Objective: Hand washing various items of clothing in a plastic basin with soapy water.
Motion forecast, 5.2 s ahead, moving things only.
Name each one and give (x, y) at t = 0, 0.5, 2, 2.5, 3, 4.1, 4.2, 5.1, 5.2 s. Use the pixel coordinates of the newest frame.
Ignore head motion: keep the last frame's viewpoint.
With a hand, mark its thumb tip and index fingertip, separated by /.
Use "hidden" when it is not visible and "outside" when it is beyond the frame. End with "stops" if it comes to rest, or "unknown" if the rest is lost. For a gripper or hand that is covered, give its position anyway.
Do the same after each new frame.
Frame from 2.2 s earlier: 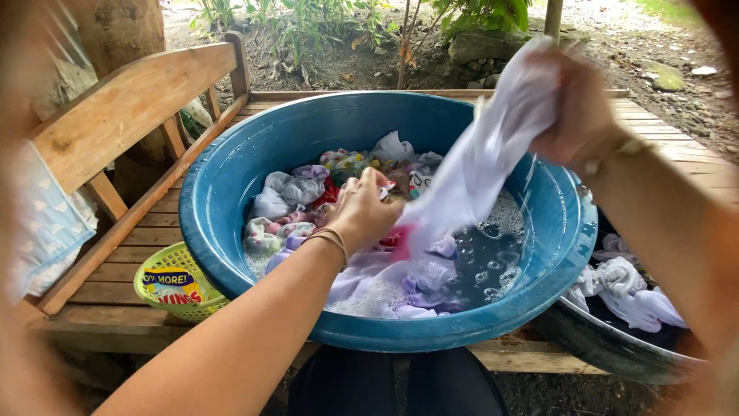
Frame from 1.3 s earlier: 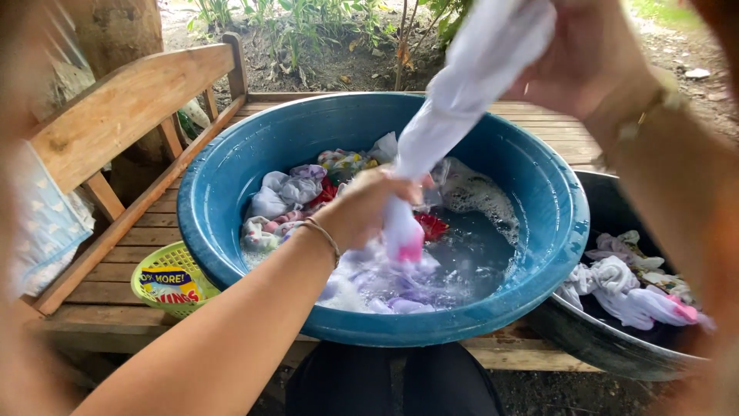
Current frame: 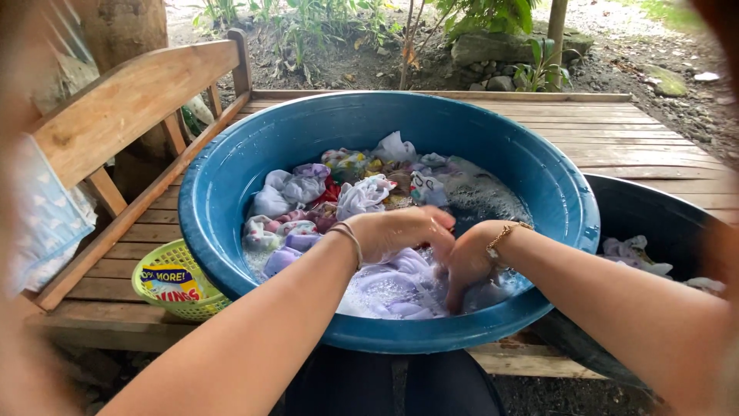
white garment with pink patches: (485, 296) (447, 119) (477, 291) (451, 151) (389, 174) (389, 204) (391, 236) hidden hidden
left hand: (443, 254)/(437, 256) (445, 214)/(449, 196) (422, 299)/(432, 231) (404, 193)/(406, 188) (373, 151)/(419, 133) (418, 155)/(419, 160) (411, 142)/(409, 176) (370, 138)/(395, 181) (367, 139)/(396, 181)
right hand: (453, 317)/(458, 301) (488, 33)/(476, 47) (444, 297)/(441, 279) (560, 55)/(525, 69) (435, 172)/(419, 186) (369, 232)/(368, 222) (370, 244)/(371, 234) (372, 237)/(385, 246) (373, 239)/(386, 246)

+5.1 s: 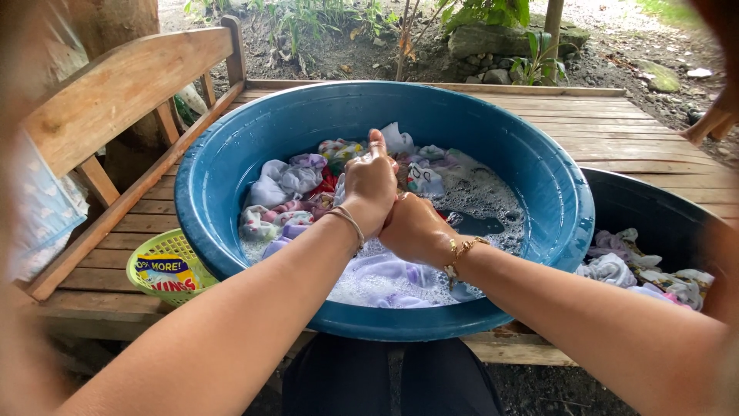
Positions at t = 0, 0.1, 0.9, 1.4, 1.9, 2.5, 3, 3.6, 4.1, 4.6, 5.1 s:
white garment with pink patches: hidden hidden (449, 203) (621, 139) (585, 270) stops
red patterned garment: (415, 218) (415, 218) (415, 218) (415, 218) (415, 218) (406, 214) (421, 105) (411, 224) (398, 257) (408, 220) (436, 195)
left hand: (375, 127)/(399, 171) (372, 128)/(400, 171) (407, 175)/(378, 146) (440, 207)/(410, 152) (428, 197)/(397, 143) (395, 226)/(392, 167) (383, 180)/(374, 158) (385, 212)/(381, 185) (400, 256)/(371, 238) (419, 170)/(422, 184) (431, 200)/(419, 167)
right hand: (375, 226)/(388, 236) (377, 229)/(388, 236) (438, 239)/(428, 189) (554, 156)/(559, 160) (442, 208)/(434, 173) (407, 225)/(417, 230) (464, 28)/(452, 36) (440, 236)/(432, 217) (433, 260)/(440, 270) (435, 228)/(404, 194) (466, 159)/(481, 150)

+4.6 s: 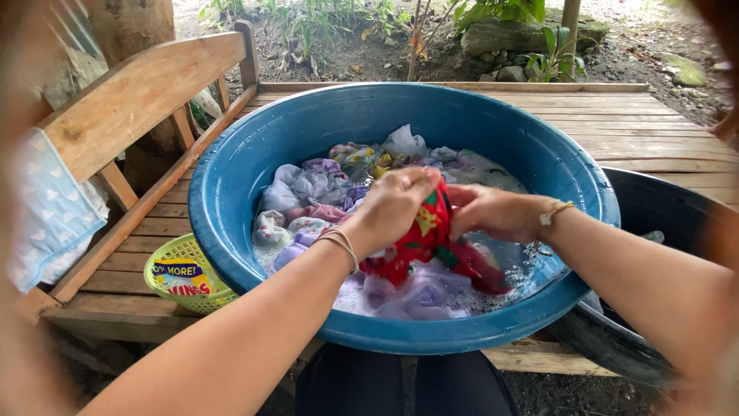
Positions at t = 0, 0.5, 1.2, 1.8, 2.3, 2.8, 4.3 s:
red patterned garment: (425, 237) (454, 208) (442, 248) (491, 125) (482, 162) (449, 214) (438, 186)
left hand: (433, 176)/(436, 190) (446, 208)/(433, 173) (414, 245)/(414, 218) (443, 207)/(442, 208) (509, 152)/(490, 159) (441, 150)/(430, 169) (449, 145)/(432, 140)
right hand: (451, 236)/(418, 200) (483, 164)/(498, 154) (480, 307)/(489, 304) (531, 3)/(511, 1) (477, 171)/(444, 174) (445, 165)/(433, 178) (446, 182)/(414, 209)

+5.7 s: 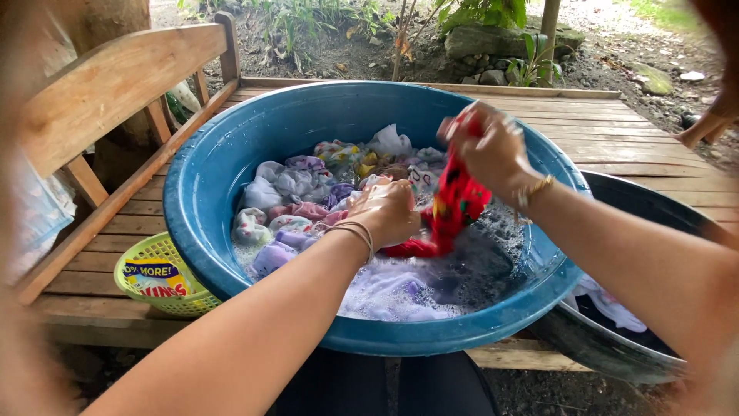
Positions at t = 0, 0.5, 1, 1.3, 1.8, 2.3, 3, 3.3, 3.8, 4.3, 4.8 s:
red patterned garment: (456, 202) (450, 269) (415, 206) (412, 198) (436, 183) (409, 239) (438, 244) (447, 254) (441, 163) (424, 222) (428, 201)
left hand: (412, 208)/(407, 206) (447, 244)/(437, 215) (398, 140)/(404, 139) (374, 129)/(380, 128) (444, 81)/(441, 87) (442, 123)/(433, 139) (414, 176)/(392, 188) (456, 168)/(480, 192) (393, 189)/(426, 153) (454, 125)/(427, 155) (401, 145)/(380, 168)
right hand: (453, 133)/(461, 141) (439, 249)/(424, 243) (450, 229)/(436, 224) (450, 210)/(441, 200) (449, 137)/(418, 149) (405, 179)/(386, 192) (453, 285)/(452, 292) (423, 207)/(418, 214) (494, 80)/(481, 90) (417, 173)/(398, 181) (458, 123)/(444, 132)

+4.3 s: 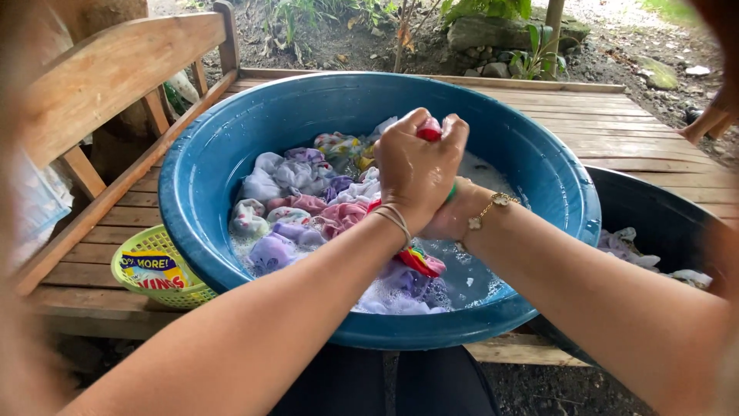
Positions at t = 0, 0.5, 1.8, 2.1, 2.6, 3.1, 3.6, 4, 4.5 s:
red patterned garment: (425, 220) (430, 198) (438, 161) (426, 181) (417, 162) (432, 175) (414, 165) (434, 184) (417, 186)
left hand: (458, 120)/(430, 152) (403, 140)/(381, 164) (400, 158)/(400, 153) (412, 157)/(451, 129) (396, 128)/(414, 153) (454, 134)/(439, 136) (407, 163)/(420, 162) (431, 136)/(417, 140) (384, 149)/(415, 159)
right hand: (419, 170)/(399, 177) (462, 119)/(447, 128) (514, 143)/(505, 158) (424, 157)/(390, 188) (449, 152)/(426, 140) (445, 145)/(425, 168) (414, 173)/(425, 172) (460, 135)/(432, 157) (426, 154)/(427, 167)

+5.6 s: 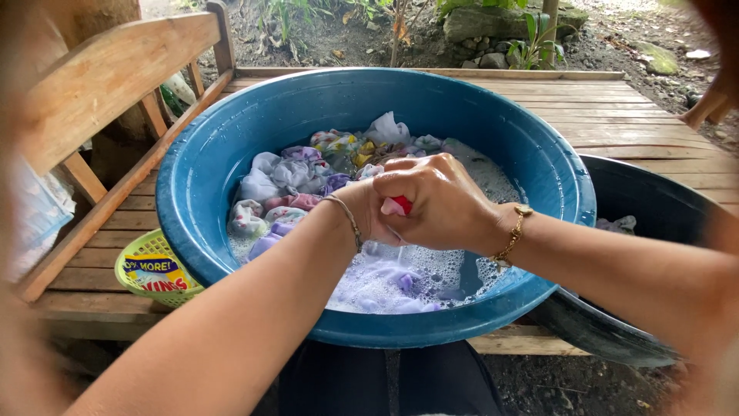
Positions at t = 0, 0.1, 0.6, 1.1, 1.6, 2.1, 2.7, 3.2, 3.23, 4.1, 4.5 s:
red patterned garment: (398, 206) (409, 187) (656, 153) hidden hidden hidden hidden (605, 243) stops
white garment with red hearts: hidden hidden hidden hidden (403, 222) (418, 223) (426, 241) (468, 195) (468, 195) (432, 218) (433, 255)
left hand: (414, 181)/(427, 188) (418, 177)/(431, 185) (400, 181)/(377, 164) (387, 180)/(358, 139) (378, 260)/(374, 255) (391, 256)/(386, 251) (411, 249)/(389, 236) (408, 154)/(393, 165) (411, 165)/(395, 179) (405, 204)/(400, 207) (400, 245)/(401, 242)
right hand: (387, 214)/(387, 207) (398, 198)/(391, 193) (596, 103)/(628, 76) (447, 243)/(433, 198) (440, 247)/(425, 241) (443, 245)/(430, 232) (466, 258)/(469, 252) (455, 172)/(460, 167) (456, 182)/(459, 173) (434, 181)/(432, 186) (446, 273)/(445, 274)

